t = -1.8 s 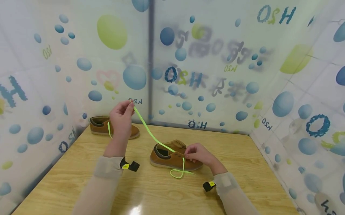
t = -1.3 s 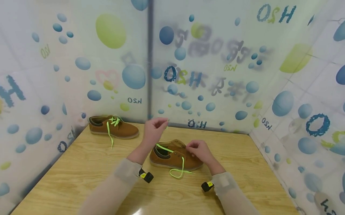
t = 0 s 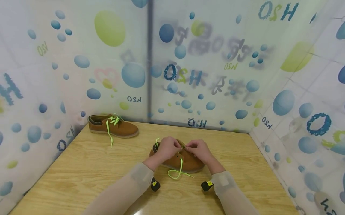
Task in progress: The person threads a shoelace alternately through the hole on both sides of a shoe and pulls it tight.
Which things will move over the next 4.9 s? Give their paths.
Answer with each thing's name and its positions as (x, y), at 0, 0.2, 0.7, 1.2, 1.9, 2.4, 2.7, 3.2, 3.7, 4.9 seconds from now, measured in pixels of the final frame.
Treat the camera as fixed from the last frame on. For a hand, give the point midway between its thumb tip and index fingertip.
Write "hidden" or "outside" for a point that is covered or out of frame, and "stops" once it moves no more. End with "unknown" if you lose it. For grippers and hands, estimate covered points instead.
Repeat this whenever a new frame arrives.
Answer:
neon green shoelace: (182, 158) (182, 158) (182, 159) (182, 159) (180, 157) (182, 148) (184, 146) stops
left hand: (179, 149) (179, 149) (181, 148) (182, 148) (174, 141) stops
right hand: (183, 148) (183, 149) (183, 146) (182, 147) (183, 146) (192, 140) (199, 135) (215, 128) (229, 125) (238, 124)

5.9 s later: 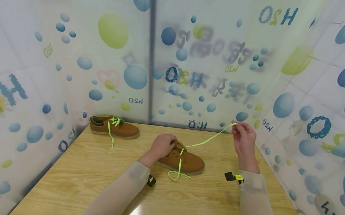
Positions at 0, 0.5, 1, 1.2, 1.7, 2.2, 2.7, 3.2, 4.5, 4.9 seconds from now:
neon green shoelace: (188, 147) (188, 148) (187, 149) (187, 150) (181, 158) (181, 161) (181, 163) (181, 161) stops
left hand: (174, 143) (174, 143) (174, 142) (174, 147) (171, 155) (172, 155) (171, 155) (172, 151) (173, 151) (171, 146)
right hand: (235, 123) (221, 128) (195, 144) (190, 149) (181, 157) (179, 159) (174, 158) (175, 157) (179, 156) (179, 155)

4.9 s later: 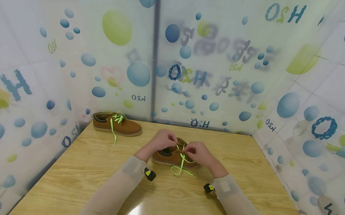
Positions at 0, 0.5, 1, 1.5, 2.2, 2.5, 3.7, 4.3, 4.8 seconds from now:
left hand: (173, 144) (168, 137) (167, 133) (165, 129) (159, 122) (157, 121) (152, 116) (152, 116) (156, 116)
right hand: (181, 153) (194, 159) (185, 155) (187, 157) (184, 157) (182, 155) stops

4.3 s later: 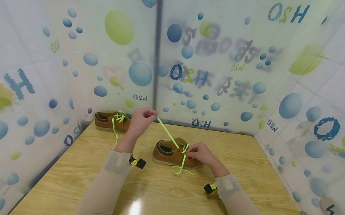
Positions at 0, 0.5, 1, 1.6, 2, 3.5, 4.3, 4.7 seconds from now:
left hand: (154, 115) (158, 116) (159, 115) (160, 116) (160, 116) (166, 131) (176, 148) (175, 152)
right hand: (183, 155) (184, 154) (183, 154) (184, 154) (184, 154) (185, 157) (185, 163) (191, 159)

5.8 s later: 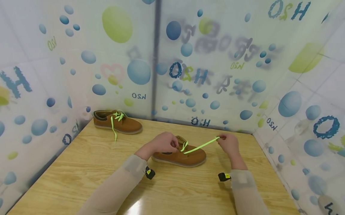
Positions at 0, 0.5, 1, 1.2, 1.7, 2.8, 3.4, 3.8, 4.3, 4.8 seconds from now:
neon green shoelace: (190, 151) (190, 153) (190, 156) (189, 158) (185, 162) stops
left hand: (174, 150) (175, 139) (176, 141) (176, 141) (177, 144) (177, 144) (178, 145) (178, 142) (181, 147) (179, 144)
right hand: (215, 138) (217, 131) (207, 132) (202, 134) (189, 143) (186, 145) (184, 144) (183, 145) (183, 145) (188, 146)

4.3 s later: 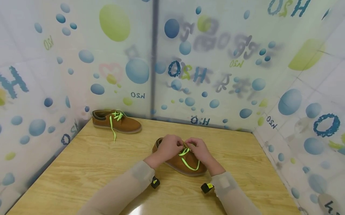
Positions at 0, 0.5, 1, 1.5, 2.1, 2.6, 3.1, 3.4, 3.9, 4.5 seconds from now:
neon green shoelace: (184, 161) (184, 159) (184, 159) (183, 158) (182, 154) (183, 151) (182, 148) stops
left hand: (181, 146) (179, 144) (176, 140) (175, 138) (171, 133) (170, 132) (164, 124) (160, 120) (154, 117) (152, 116)
right hand: (183, 144) (187, 146) (186, 150) (183, 149) (184, 146) stops

